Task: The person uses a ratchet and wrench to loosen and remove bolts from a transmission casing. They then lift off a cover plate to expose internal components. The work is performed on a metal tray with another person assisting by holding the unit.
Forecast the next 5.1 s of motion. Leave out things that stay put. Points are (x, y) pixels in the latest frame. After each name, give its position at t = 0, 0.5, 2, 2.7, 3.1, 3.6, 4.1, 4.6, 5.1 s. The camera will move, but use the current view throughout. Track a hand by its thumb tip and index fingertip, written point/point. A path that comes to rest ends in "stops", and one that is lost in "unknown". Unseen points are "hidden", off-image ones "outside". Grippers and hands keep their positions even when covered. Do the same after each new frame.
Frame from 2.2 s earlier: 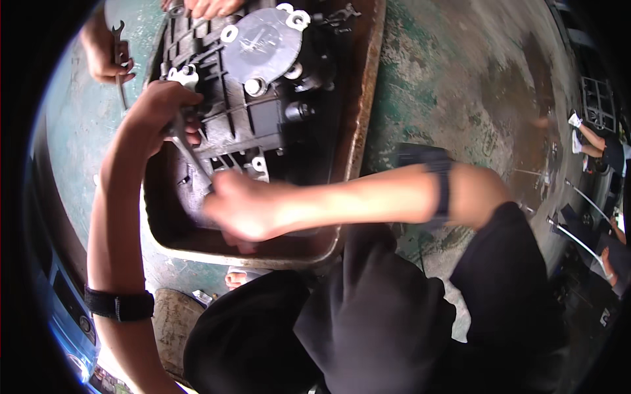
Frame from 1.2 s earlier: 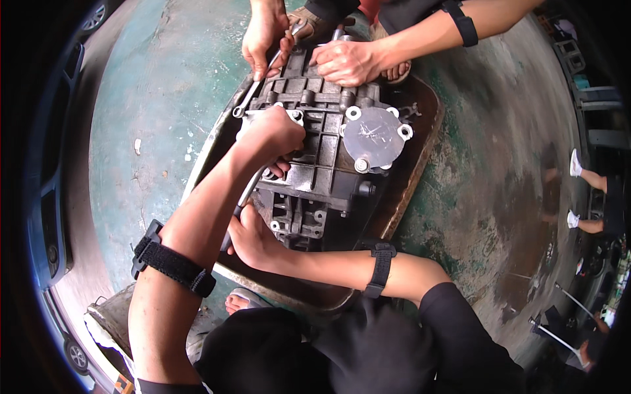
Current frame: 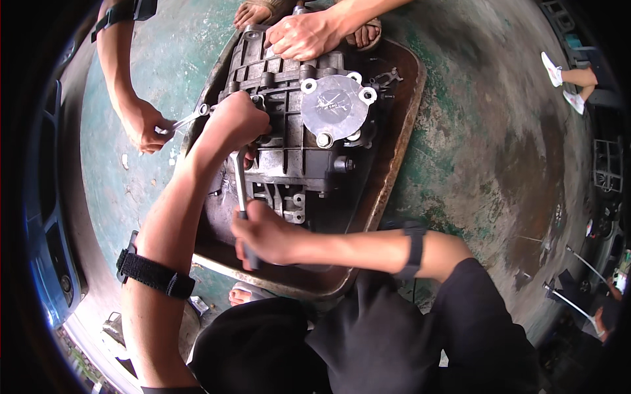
ratchet wrench with black grip: (243, 199) (228, 198) (276, 179) (258, 194) (227, 191) (263, 177) (255, 173) (219, 181) (218, 182)
left hand: (261, 124)/(250, 130) (257, 131)/(245, 132) (251, 134)/(244, 132) (254, 141)/(239, 150) (249, 138)/(242, 135) (247, 140)/(244, 134) (248, 129)/(248, 126) (246, 126)/(236, 125) (252, 122)/(240, 124)
right hand: (231, 217)/(239, 228) (219, 220)/(220, 216) (287, 213)/(286, 214) (256, 214)/(251, 217) (227, 202)/(221, 220) (261, 181)/(261, 208) (259, 187)/(269, 212) (212, 191)/(212, 209) (212, 189)/(211, 205)

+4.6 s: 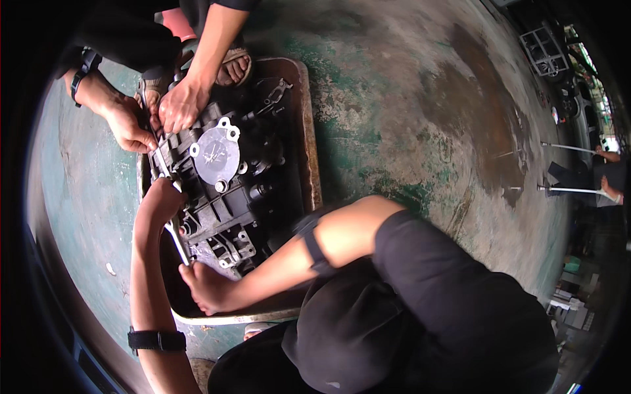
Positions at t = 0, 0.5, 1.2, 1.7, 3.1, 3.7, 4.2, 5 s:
ratchet wrench with black grip: (182, 251) (181, 252) (175, 254) (194, 254) (193, 260) (175, 254) hidden hidden
left hand: (183, 197)/(175, 200) (183, 192)/(176, 198) (187, 192)/(180, 201) (188, 191)/(180, 198) (174, 217)/(158, 198) (161, 208)/(156, 188) (178, 197)/(182, 202) (209, 172)/(205, 169)
right hand: (178, 261)/(187, 276) (177, 260)/(184, 273) (170, 260)/(178, 276) (192, 258)/(203, 274) (197, 276)/(204, 276) (172, 269)/(174, 278) (194, 283)/(195, 288) (214, 246)/(205, 251)

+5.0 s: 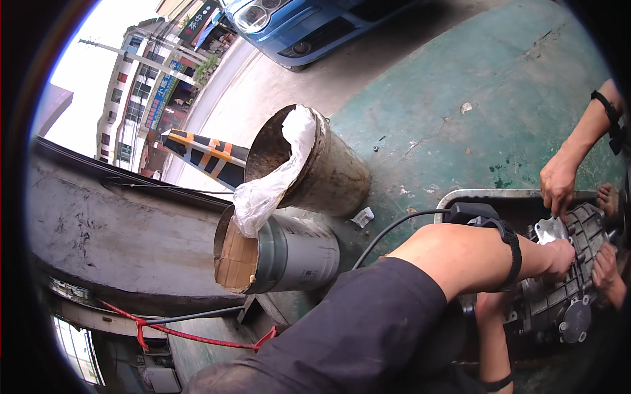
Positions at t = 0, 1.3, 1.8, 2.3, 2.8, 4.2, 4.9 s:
ratchet wrench with black grip: hidden (513, 301) hidden hidden hidden (514, 249) (515, 256)
left hand: (555, 278)/(557, 271) (559, 276)/(559, 271) (556, 274)/(557, 268) (552, 273)/(550, 268) (550, 269)/(553, 260) (549, 268)/(557, 256) (553, 266)/(554, 254)
right hand: (510, 278)/(503, 262) (520, 289)/(508, 285) (512, 272)/(504, 263) (505, 260)/(498, 259) (505, 244)/(491, 243) (506, 237)/(495, 238) (504, 249)/(497, 252)

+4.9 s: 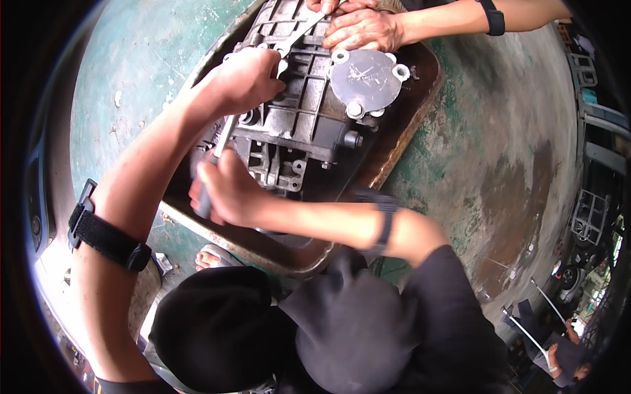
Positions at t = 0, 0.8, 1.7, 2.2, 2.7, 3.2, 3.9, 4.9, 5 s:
ratchet wrench with black grip: (223, 141) (293, 143) (231, 151) (211, 137) (205, 137) (274, 158) (301, 165) (220, 141) (214, 133)
left hand: (279, 84)/(266, 77) (268, 82)/(264, 96) (273, 80)/(261, 78) (270, 78)/(256, 77) (271, 80)/(257, 80) (260, 63)/(262, 83) (248, 88)/(257, 78) (240, 79)/(257, 58) (230, 74)/(258, 58)
right hand: (201, 157)/(207, 164) (287, 178)/(283, 179) (222, 168)/(229, 176) (203, 167)/(215, 176) (204, 162)/(211, 174) (282, 193)/(274, 191) (300, 210)/(293, 204) (196, 168)/(200, 165) (189, 156)/(192, 157)

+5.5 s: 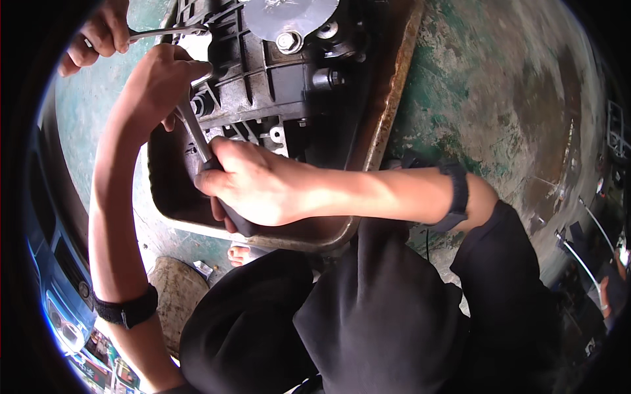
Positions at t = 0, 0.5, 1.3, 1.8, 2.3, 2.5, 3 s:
ratchet wrench with black grip: (202, 148) (208, 142) (213, 140) (249, 89) (177, 148) (238, 91) (170, 163)
left hand: (203, 64)/(194, 77) (202, 62)/(199, 64) (203, 56)/(198, 57) (209, 52)/(211, 56) (209, 47)/(202, 60) (203, 34)/(211, 35) (204, 38)/(185, 69)
right hand: (205, 179)/(218, 185) (213, 195)/(227, 189) (218, 195)/(234, 185) (273, 137)/(299, 149) (196, 216)/(209, 209) (275, 143)/(300, 158) (182, 208)/(196, 190)

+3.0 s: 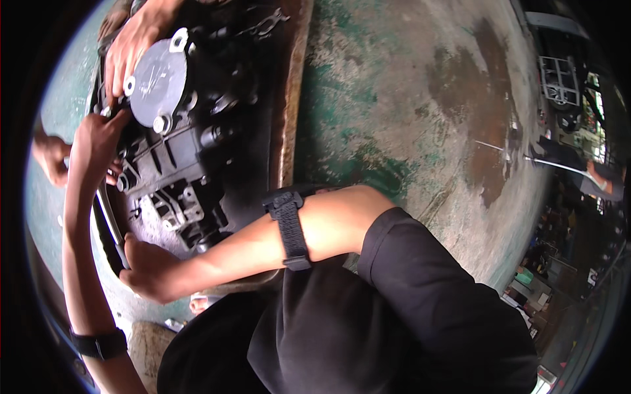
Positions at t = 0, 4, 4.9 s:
ratchet wrench with black grip: (115, 234) (173, 179) (162, 181)
left hand: (122, 112)/(113, 144) (134, 103)/(127, 125) (83, 92)/(102, 116)
right hand: (132, 273)/(141, 255) (162, 216)/(180, 222) (172, 211)/(185, 215)

